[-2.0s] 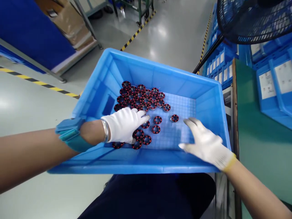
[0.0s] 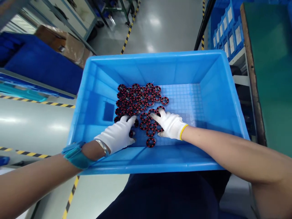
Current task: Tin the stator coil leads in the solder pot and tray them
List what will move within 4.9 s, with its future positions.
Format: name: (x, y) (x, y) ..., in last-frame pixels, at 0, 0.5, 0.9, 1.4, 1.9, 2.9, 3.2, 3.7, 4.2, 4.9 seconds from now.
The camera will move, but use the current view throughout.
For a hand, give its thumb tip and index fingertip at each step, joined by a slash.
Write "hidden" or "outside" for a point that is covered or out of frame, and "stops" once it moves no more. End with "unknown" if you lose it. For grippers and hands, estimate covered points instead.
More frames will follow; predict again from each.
bunch of red-black stator coils: (149, 123) (149, 124) (151, 125) (153, 126) (158, 119) (161, 114) (162, 114) (164, 116) (284, 90) outside
left hand: (134, 137)/(136, 116) (138, 126)/(134, 120) (138, 126)/(135, 115) (151, 143)/(147, 113) (159, 132)/(155, 109) (163, 128)/(161, 108) (166, 127)/(162, 109) (167, 127)/(163, 109) (250, 121)/(246, 73) outside
right hand: (159, 135)/(152, 114) (161, 135)/(151, 115) (161, 134)/(151, 115) (159, 134)/(152, 114) (163, 126)/(162, 107) (164, 125)/(165, 105) (165, 124)/(166, 106) (166, 121)/(169, 106) (250, 102)/(283, 66) outside

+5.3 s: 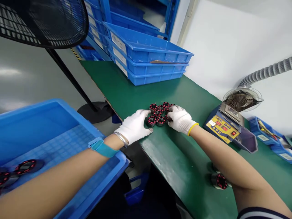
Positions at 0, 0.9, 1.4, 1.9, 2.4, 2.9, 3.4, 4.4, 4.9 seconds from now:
bunch of red-black stator coils: (159, 114) (167, 114) (167, 114) (166, 113) (158, 111) (167, 114) (170, 117) (177, 113) (177, 107)
red-black stator coil: hidden (173, 139) (164, 128) (197, 157) (203, 157) hidden hidden hidden hidden
red-black stator coil: hidden hidden hidden hidden (166, 108) (183, 140) (197, 153) stops
left hand: (152, 128)/(150, 112) (152, 139)/(150, 122) (149, 130)/(147, 116) (148, 118)/(149, 109) (149, 117)/(148, 109) (155, 121)/(146, 101) (159, 123)/(150, 103) (181, 123)/(170, 99) (135, 128)/(124, 106)
right hand: (168, 123)/(168, 119) (187, 147)/(183, 130) (161, 142)/(164, 127) (200, 170)/(201, 159) (165, 117)/(164, 110) (184, 143)/(181, 141) (170, 110)/(171, 104) (181, 126)/(183, 115) (179, 121)/(184, 104)

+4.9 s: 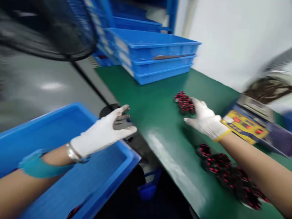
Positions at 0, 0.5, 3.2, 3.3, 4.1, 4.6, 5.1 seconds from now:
handful of red-black stator coils: hidden hidden (12, 215) (12, 215) (37, 218) (37, 214) outside
left hand: (138, 126)/(130, 105) outside unknown
right hand: (187, 118)/(193, 99) (74, 193)/(58, 186) unknown

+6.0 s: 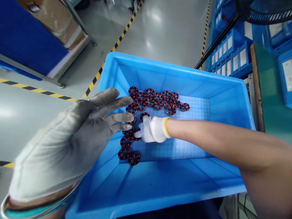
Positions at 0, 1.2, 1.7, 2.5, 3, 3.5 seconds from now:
handful of red-black stator coils: (142, 126) outside outside hidden hidden hidden
right hand: (151, 133)/(151, 137) outside outside (180, 124)/(175, 113) (170, 101)/(166, 94) (167, 100)/(168, 95)

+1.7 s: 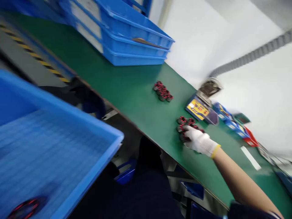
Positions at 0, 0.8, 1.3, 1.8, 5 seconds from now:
right hand: (189, 146)/(187, 142) outside outside outside unknown

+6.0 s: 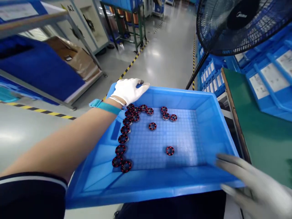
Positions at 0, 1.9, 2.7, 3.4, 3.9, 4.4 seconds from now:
bunch of red-black stator coils: (153, 114) (153, 114) (151, 119) (154, 120) (156, 118) (160, 119)
left hand: (149, 85)/(143, 85) (155, 113)/(146, 108) (154, 120)/(142, 109) (164, 132)/(157, 110) (163, 130)/(157, 110) (162, 132)/(160, 111)
right hand: (201, 165)/(193, 150) (206, 179)/(202, 156) (163, 137)/(163, 117) (162, 136)/(160, 112) (163, 131)/(164, 113) (165, 134)/(165, 114)

